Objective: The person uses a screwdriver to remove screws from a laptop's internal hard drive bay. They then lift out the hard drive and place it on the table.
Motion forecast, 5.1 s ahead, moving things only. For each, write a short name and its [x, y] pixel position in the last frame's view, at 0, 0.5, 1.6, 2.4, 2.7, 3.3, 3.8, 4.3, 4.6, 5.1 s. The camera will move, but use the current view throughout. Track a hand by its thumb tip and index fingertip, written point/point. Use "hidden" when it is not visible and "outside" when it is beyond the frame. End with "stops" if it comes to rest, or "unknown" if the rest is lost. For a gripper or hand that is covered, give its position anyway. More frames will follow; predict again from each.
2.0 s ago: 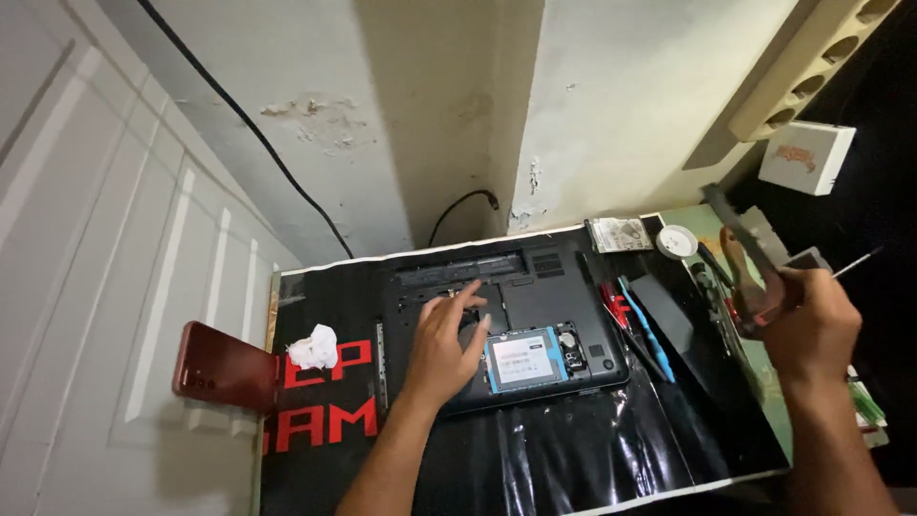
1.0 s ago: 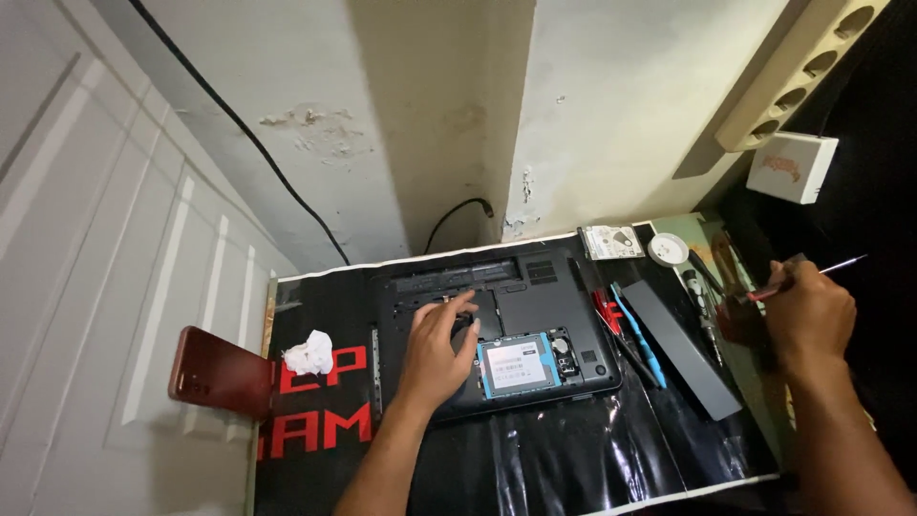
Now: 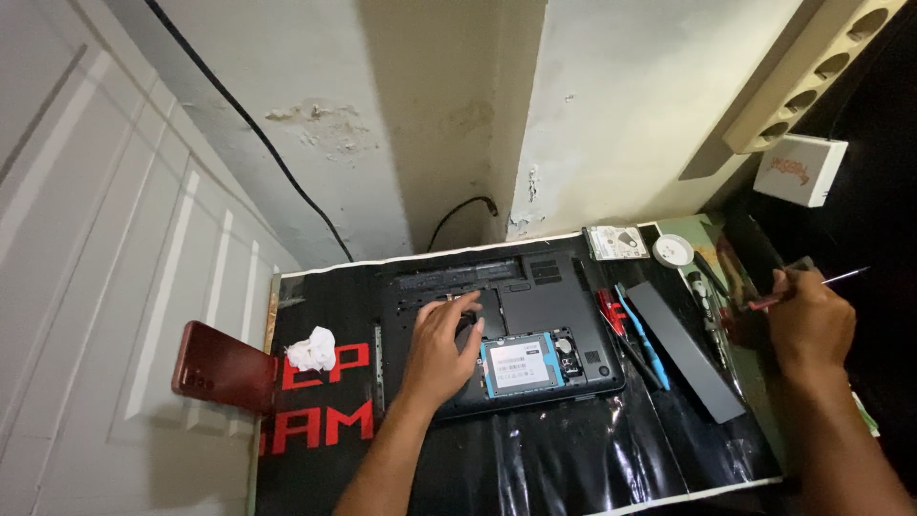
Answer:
red and black screwdriver: [800, 291] [801, 284] [631, 277] [718, 256] [666, 244] [637, 253] [623, 255] [579, 292] stops
left hand: [480, 326]/[478, 296] [480, 327]/[479, 295] [465, 322]/[480, 302] [454, 324]/[470, 331] [417, 316]/[410, 297] [385, 315]/[365, 306] [386, 314]/[366, 308] [431, 318]/[420, 300] [437, 322]/[420, 296] [492, 347]/[465, 302]
right hand: [778, 276]/[786, 275] [792, 276]/[790, 279] [598, 265]/[592, 251] [698, 253]/[681, 278] [637, 263]/[617, 283] [612, 270]/[602, 292] [603, 280]/[611, 310] [563, 313]/[594, 332] [564, 311]/[589, 322] [562, 308]/[590, 320]

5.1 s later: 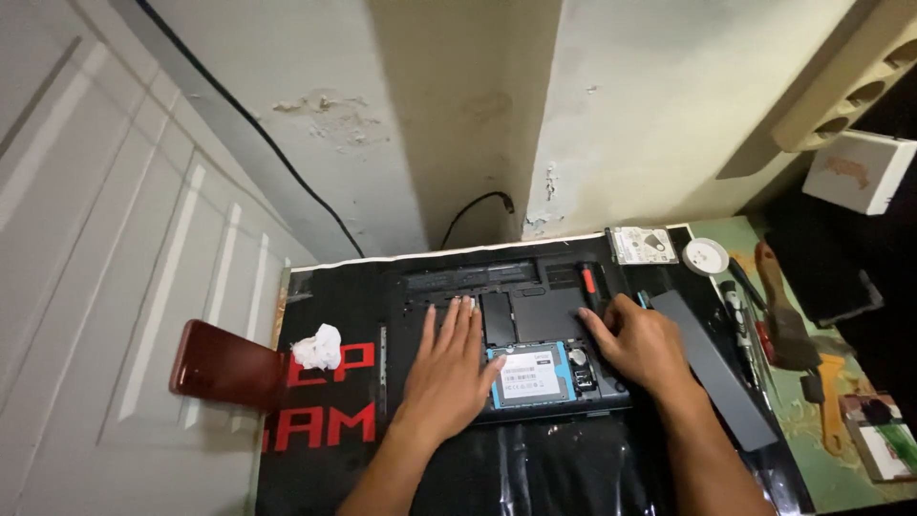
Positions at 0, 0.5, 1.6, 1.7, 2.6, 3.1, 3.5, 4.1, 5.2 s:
hard drive with black film backing: [642, 245] [642, 245] [613, 247] [553, 295] [487, 333] [487, 341] [489, 327] [497, 326] [507, 325]
left hand: [505, 357]/[478, 307] [504, 360]/[478, 309] [454, 327]/[463, 301] [470, 334]/[475, 301] [476, 361]/[472, 309] [450, 358]/[475, 315] [457, 334]/[470, 333] [474, 345]/[480, 358] [488, 356]/[498, 367]
right hand: [583, 317]/[613, 331] [611, 291]/[628, 308] [576, 301]/[594, 230] [555, 324]/[530, 289] [490, 377]/[503, 318] [486, 388]/[506, 324] [490, 365]/[514, 310] [536, 349]/[498, 329] [545, 325]/[500, 345]

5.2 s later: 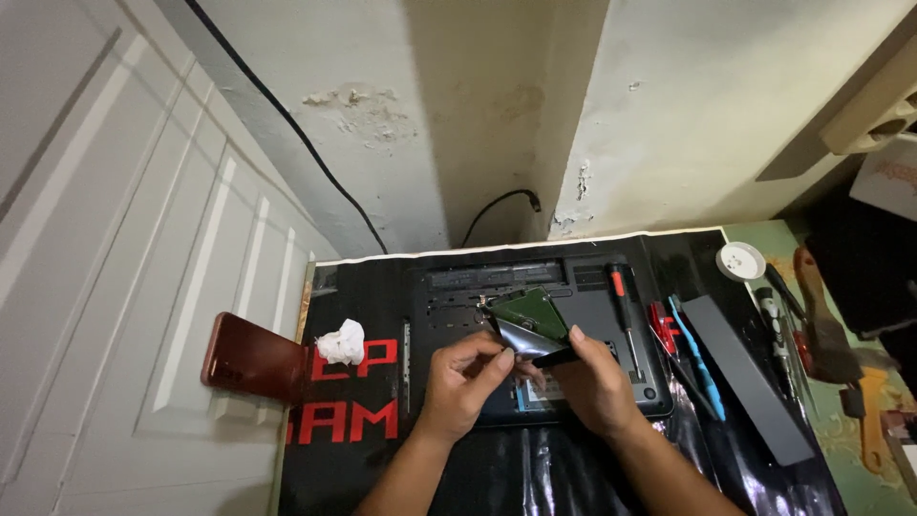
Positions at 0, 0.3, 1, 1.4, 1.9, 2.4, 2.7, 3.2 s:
hard drive with black film backing: [532, 325] [531, 325] [526, 329] [524, 327] [524, 329] [524, 330] [520, 334] [510, 356]
left hand: [513, 357]/[523, 368] [515, 358]/[524, 368] [515, 357]/[521, 370] [513, 357]/[521, 366] [503, 347]/[509, 359] [498, 346]/[508, 357] [492, 341]/[482, 310] [497, 378]/[512, 321]
right hand: [571, 326]/[524, 345] [571, 327]/[526, 338] [567, 325]/[522, 345] [571, 324]/[522, 363] [550, 339]/[522, 356] [551, 337]/[524, 359] [552, 338]/[511, 348] [538, 347]/[507, 345]

